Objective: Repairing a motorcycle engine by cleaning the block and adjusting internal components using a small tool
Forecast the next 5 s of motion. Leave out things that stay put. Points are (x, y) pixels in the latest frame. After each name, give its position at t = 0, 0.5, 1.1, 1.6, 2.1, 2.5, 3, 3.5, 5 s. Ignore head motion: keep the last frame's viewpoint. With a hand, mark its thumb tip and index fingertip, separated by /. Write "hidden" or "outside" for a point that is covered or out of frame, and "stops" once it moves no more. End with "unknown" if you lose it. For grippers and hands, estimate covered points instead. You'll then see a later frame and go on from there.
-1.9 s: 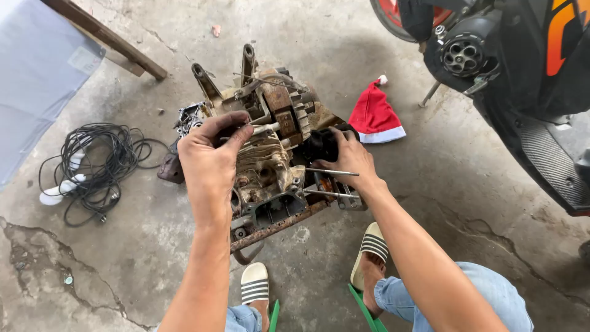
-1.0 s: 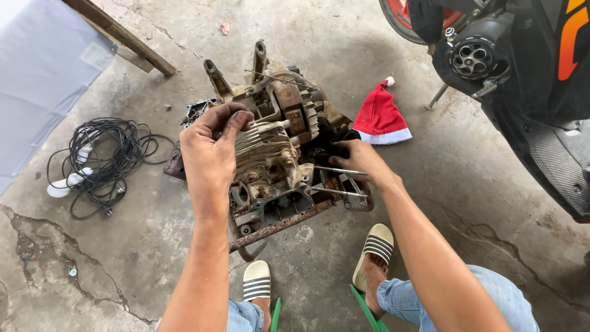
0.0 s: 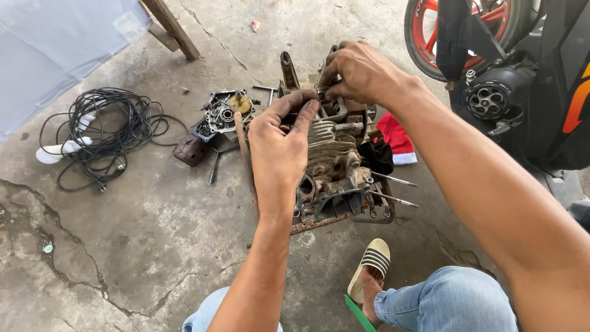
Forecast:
black cleaning cloth: (376, 157) (376, 157) (434, 121) (340, 72) (375, 87) (366, 81) (455, 144) (504, 59) (323, 76)
thin metal linkage rod: (324, 88) (373, 80) (373, 80) (373, 80) (373, 80) (373, 80) (373, 80) (373, 80) hidden
left hand: (316, 106)/(315, 95) (314, 106)/(315, 105) (315, 109)/(322, 107) (300, 108)/(312, 107) (296, 126)/(305, 121) (281, 165)/(295, 161) (283, 155)/(301, 151) (318, 126)/(326, 125) (334, 129)/(338, 115)
right hand: (328, 96)/(326, 83) (393, 141)/(397, 125) (439, 114)/(440, 98) (320, 83)/(329, 69) (351, 86)/(356, 74) (355, 78)/(361, 77) (447, 94)/(449, 99) (453, 11)/(473, 2) (320, 106)/(316, 81)

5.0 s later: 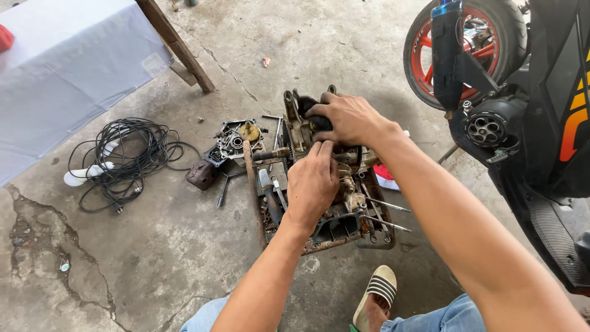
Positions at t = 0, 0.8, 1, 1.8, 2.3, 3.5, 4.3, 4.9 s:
black cleaning cloth: (315, 115) (318, 112) (326, 104) (339, 99) (323, 111) stops
left hand: (329, 159)/(333, 146) (329, 156)/(336, 144) (330, 157)/(336, 145) (330, 158)/(335, 149) (331, 157)/(343, 150) (320, 160)/(332, 132) (326, 150)/(324, 128) (324, 149)/(323, 128)
right hand: (318, 137)/(315, 115) (313, 120)/(323, 110) (317, 94)/(328, 99) (319, 103)/(334, 88) (311, 125)/(326, 109) stops

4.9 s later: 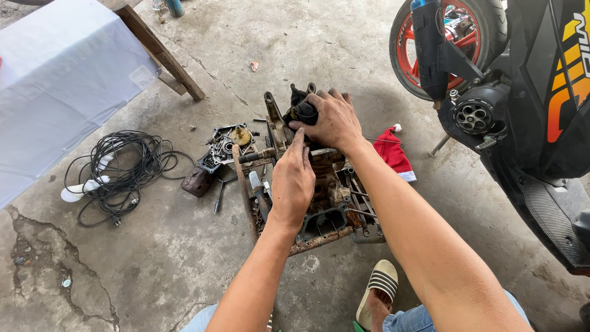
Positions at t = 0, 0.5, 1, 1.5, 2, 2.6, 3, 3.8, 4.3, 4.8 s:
black cleaning cloth: (304, 109) (304, 109) (305, 109) (314, 108) (301, 111) (306, 112) (307, 111) (312, 115) (321, 97) (329, 99)
left hand: (305, 149)/(303, 128) (304, 148)/(302, 127) (305, 148)/(304, 127) (303, 148)/(308, 132) (300, 151)/(308, 131) (302, 150)/(307, 130) (304, 147)/(306, 127) (312, 144)/(315, 138) (318, 143)/(303, 145) (326, 147)/(304, 147)
right hand: (293, 126)/(308, 108) (294, 127)/(308, 108) (294, 126)/(308, 108) (303, 117)/(306, 89) (299, 114)/(309, 105) (318, 122)/(312, 103) (310, 121)/(310, 100) (297, 115)/(309, 105) (310, 96)/(312, 76) (311, 78)/(331, 56)

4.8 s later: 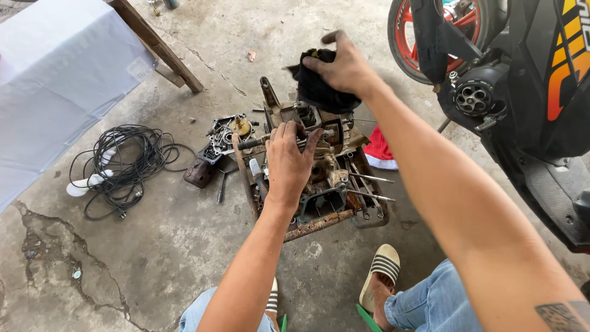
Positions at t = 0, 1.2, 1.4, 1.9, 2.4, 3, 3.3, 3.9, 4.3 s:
black cleaning cloth: (324, 85) (302, 96) (305, 97) (331, 83) (317, 102) (325, 105) (333, 91) (294, 106) (312, 91)
left hand: (322, 132)/(301, 132) (321, 129)/(304, 135) (320, 128)/(303, 135) (320, 134)/(298, 132) (322, 133)/(303, 141) (322, 133)/(304, 143) (322, 134)/(306, 144) (319, 132)/(302, 141) (321, 133)/(303, 140)
right hand: (306, 64)/(325, 42) (301, 111)/(305, 96) (303, 96)/(302, 94) (320, 51)/(327, 61) (302, 94)/(322, 91) (310, 108)/(327, 92) (327, 81)/(336, 86) (295, 115)/(290, 99) (299, 85)/(303, 74)

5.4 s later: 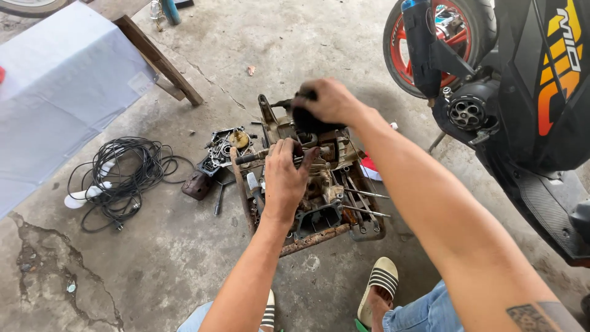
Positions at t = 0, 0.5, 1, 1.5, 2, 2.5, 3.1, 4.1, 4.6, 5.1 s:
black cleaning cloth: (313, 115) (397, 127) (393, 130) (467, 126) (405, 119) (366, 107) (369, 156) (343, 177) stops
left hand: (319, 147)/(302, 153) (313, 133)/(304, 138) (351, 141)/(352, 130) (359, 150)/(363, 141) (344, 140)/(345, 135) (301, 140)/(302, 132) (303, 148)/(301, 143) (288, 137)/(286, 133) (299, 135)/(300, 132) (308, 135)/(308, 133)
right hand: (293, 105)/(301, 103) (404, 97)/(395, 107) (396, 110)/(390, 116) (460, 110)/(441, 111) (397, 130)/(407, 121) (371, 117)/(408, 94) (361, 170)/(374, 147) (365, 170)/(361, 158) (336, 137)/(333, 129) (313, 137)/(307, 130)

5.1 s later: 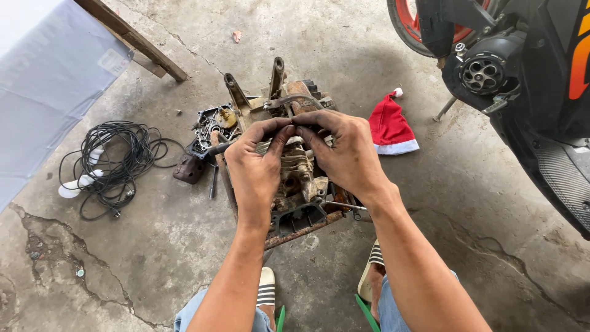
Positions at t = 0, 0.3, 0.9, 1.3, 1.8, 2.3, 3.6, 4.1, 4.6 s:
thin metal linkage rod: hidden hidden (331, 122) (351, 154) (357, 153) (354, 168) (371, 81) (359, 94) (351, 100)
left hand: (294, 128)/(293, 125) (295, 128)/(290, 128) (197, 138)/(222, 149) (222, 137)/(220, 129) (247, 129)/(249, 126) (267, 131)/(272, 130) (261, 123)/(266, 123) (259, 122)/(264, 122) (302, 147)/(300, 131)
right hand: (300, 130)/(292, 122) (297, 133)/(289, 127) (307, 89)/(313, 95) (355, 73)/(343, 100) (361, 98)/(357, 85) (340, 139)/(341, 133) (348, 117)/(339, 113) (332, 110)/(332, 105) (302, 131)/(310, 127)

